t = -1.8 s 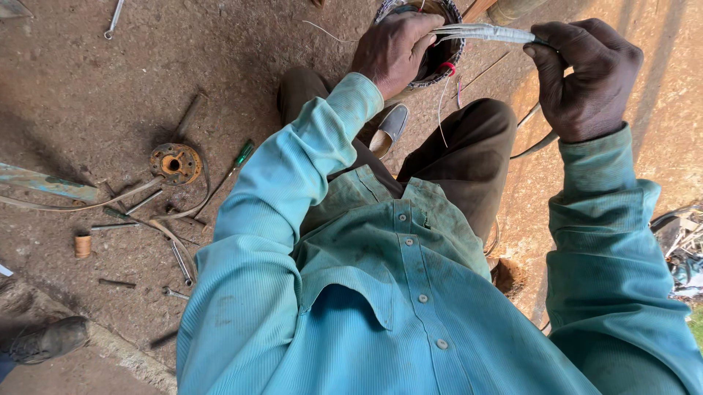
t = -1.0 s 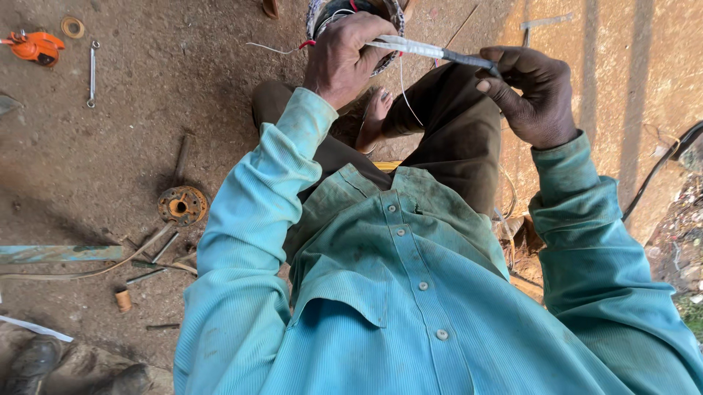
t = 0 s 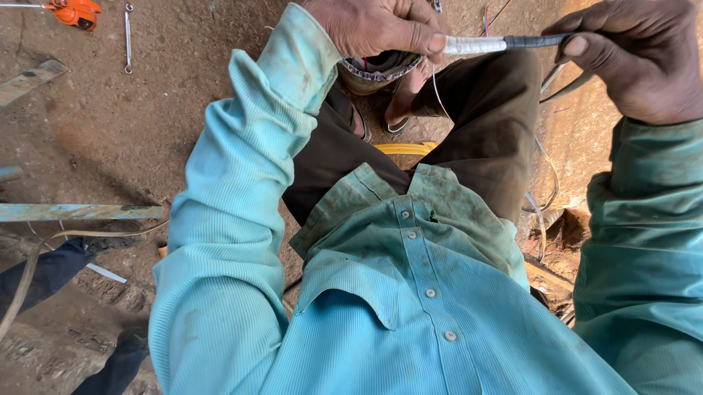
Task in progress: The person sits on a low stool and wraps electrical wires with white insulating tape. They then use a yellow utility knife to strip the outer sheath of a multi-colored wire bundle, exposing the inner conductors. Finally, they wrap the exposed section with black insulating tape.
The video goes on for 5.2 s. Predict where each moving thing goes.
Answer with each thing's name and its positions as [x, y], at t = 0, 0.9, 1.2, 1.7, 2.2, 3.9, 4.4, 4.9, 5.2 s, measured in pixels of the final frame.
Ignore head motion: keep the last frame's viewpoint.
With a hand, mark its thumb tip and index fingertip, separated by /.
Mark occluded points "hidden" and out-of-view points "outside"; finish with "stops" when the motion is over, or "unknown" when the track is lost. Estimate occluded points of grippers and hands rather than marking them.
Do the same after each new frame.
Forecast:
taped wire bundle with grey cable: [497, 44] [507, 41] [498, 47] [486, 60] [476, 60] [449, 230] [441, 170] [447, 78] [446, 49]
white insulating tape roll: hidden hidden hidden hidden hidden hidden hidden [345, 126] [376, 118]
left hand: [440, 48]/[445, 44] [464, 20]/[476, 6] [461, 30]/[470, 18] [466, 47]/[471, 32] [443, 35]/[455, 26] unknown
right hand: [570, 42]/[567, 38] [534, 89]/[536, 75] [522, 83]/[509, 68] [496, 92]/[476, 81] [504, 119]/[486, 117] [486, 225]/[482, 201] [477, 179]/[478, 149] [490, 125]/[490, 104] [494, 105]/[495, 87]

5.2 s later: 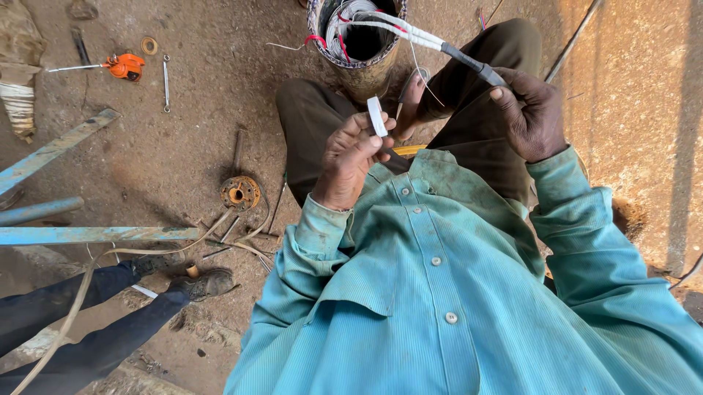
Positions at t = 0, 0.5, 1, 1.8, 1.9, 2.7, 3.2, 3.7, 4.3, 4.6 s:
taped wire bundle with grey cable: [437, 45] [421, 49] [397, 63] [394, 63] [397, 56] [451, 85] [396, 75] [471, 88] [405, 69] [373, 49]
white insulating tape roll: [377, 116] [432, 114] [461, 80] [441, 106] [442, 103] [437, 103] [458, 124] [478, 46] [460, 117] [490, 54]
left hand: [371, 138]/[380, 117] [425, 132]/[429, 116] [448, 106]/[452, 91] [441, 124]/[442, 108] [448, 127]/[444, 117] [460, 71]/[434, 76] [464, 155]/[463, 126] [479, 71]/[454, 64] [471, 151]/[468, 118] [488, 98]/[480, 65]
right hand: [492, 89]/[491, 74] [482, 95]/[486, 76] [459, 113]/[485, 66] [464, 104]/[462, 87] [464, 99]/[462, 84] [448, 94]/[479, 72] [465, 96]/[453, 89] [453, 93]/[479, 81] [471, 84]/[466, 88] [470, 100]/[473, 82]

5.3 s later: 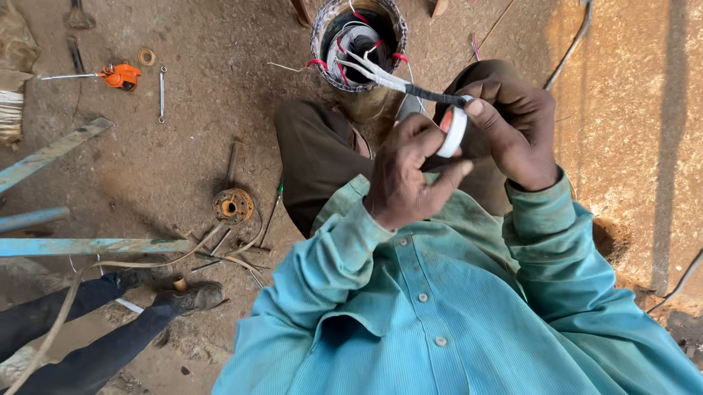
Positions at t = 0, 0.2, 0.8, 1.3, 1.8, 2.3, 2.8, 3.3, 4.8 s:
taped wire bundle with grey cable: [406, 88] [396, 70] [455, 90] [369, 53] [468, 90] [474, 104] [415, 79] [470, 92] [467, 81]
white insulating tape roll: [451, 132] [478, 100] [445, 107] [479, 76] [456, 89] [457, 55] [432, 115] [449, 93] [459, 41]
left hand: [465, 162]/[453, 145] [467, 149]/[467, 108] [457, 70]/[442, 69] [471, 114]/[463, 73] [458, 67]/[445, 66] [481, 91]/[455, 74] [454, 115]/[437, 111] [484, 54]/[454, 56] [478, 49]/[452, 45]
right hand: [468, 106]/[462, 104] [472, 102]/[462, 103] [456, 102]/[470, 89] [469, 114]/[465, 108] [463, 96]/[477, 85] [460, 103]/[465, 88] [458, 95]/[461, 96] [450, 93]/[472, 82] [455, 83]/[465, 73]

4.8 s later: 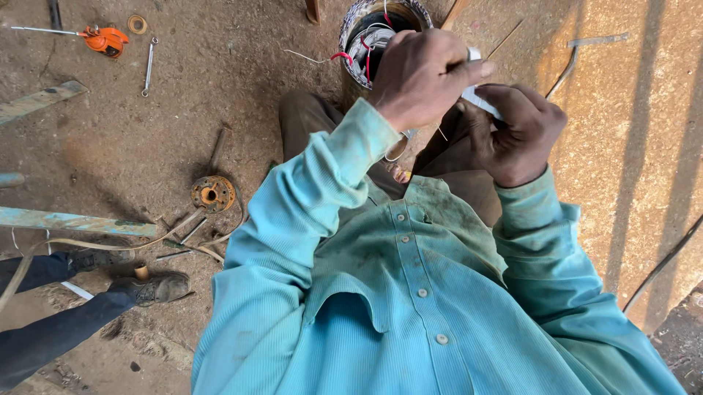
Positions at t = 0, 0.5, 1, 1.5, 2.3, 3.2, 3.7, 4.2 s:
taped wire bundle with grey cable: [477, 99] [407, 56] [462, 66] [476, 89] [477, 89] [476, 73] [436, 49] [470, 72]
white insulating tape roll: [472, 60] [469, 82] [453, 89] [476, 38] [477, 42] [483, 41] [470, 73] [479, 42]
left hand: [490, 70]/[464, 63] [480, 123]/[481, 83] [461, 51]/[450, 48] [489, 66]/[457, 65] [494, 62]/[464, 62] [493, 41]/[477, 53] [480, 110]/[478, 76] [471, 41]/[448, 60]
right hand: [466, 99]/[476, 90] [476, 97]/[474, 100] [476, 82]/[485, 75] [464, 93]/[478, 87] [464, 92]/[474, 85] [466, 80]/[482, 66] [485, 78]/[477, 76] [474, 77]/[484, 57]

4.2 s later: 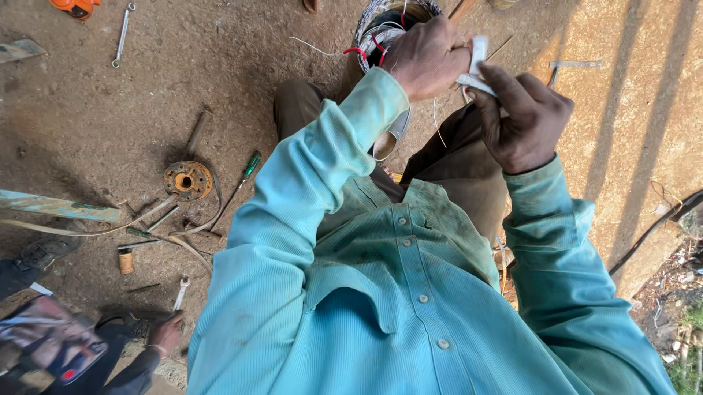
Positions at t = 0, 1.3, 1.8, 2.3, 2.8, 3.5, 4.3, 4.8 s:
taped wire bundle with grey cable: [470, 82] [464, 69] [483, 37] [504, 23] outside outside [469, 88] [433, 113]
white insulating tape roll: [478, 54] [451, 90] [496, 73] [497, 103] [499, 134] [473, 121] [395, 161] [426, 158]
left hand: [471, 52]/[446, 68] [455, 47]/[442, 55] [496, 65]/[502, 59] [586, 116]/[582, 112] [508, 129]/[504, 123] [477, 113]/[475, 108] [389, 155]/[391, 153] [427, 178]/[426, 153]
right hand: [473, 88]/[485, 70] [472, 79]/[483, 77] [514, 50]/[505, 55] [522, 22]/[513, 42] [497, 1]/[504, 27] [501, 11]/[497, 22] [515, 131]/[497, 142] [463, 155]/[464, 145]

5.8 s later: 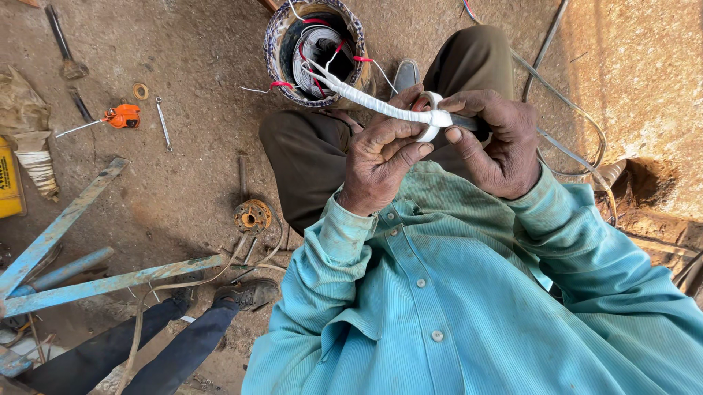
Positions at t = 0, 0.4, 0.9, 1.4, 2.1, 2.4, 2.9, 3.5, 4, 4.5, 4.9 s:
taped wire bundle with grey cable: [384, 108] [382, 104] [371, 102] [321, 76] [370, 91] [319, 69] [342, 79] [387, 86] [373, 81] [329, 86] [379, 74]
white insulating tape roll: [427, 115] [423, 119] [419, 135] [436, 80] [421, 133] [428, 74] [365, 106] [374, 83] [356, 46] [359, 117] [357, 76]
left hand: [424, 152]/[424, 129] [424, 152]/[424, 132] [430, 162]/[420, 146] [438, 112]/[424, 94] [435, 159]/[424, 135] [429, 106]/[419, 69] [355, 91]/[346, 90] [396, 116]/[389, 67] [378, 60]/[367, 75] [372, 124]/[366, 118] [387, 106]/[372, 69]
right hand: [449, 128]/[451, 109] [451, 126]/[449, 103] [441, 119]/[427, 100] [424, 125]/[421, 105] [431, 93]/[419, 93] [419, 115]/[411, 92] [382, 96]/[381, 78] [381, 118]/[373, 80] [368, 99]/[377, 72] [366, 92]/[366, 87] [383, 102]/[362, 58]

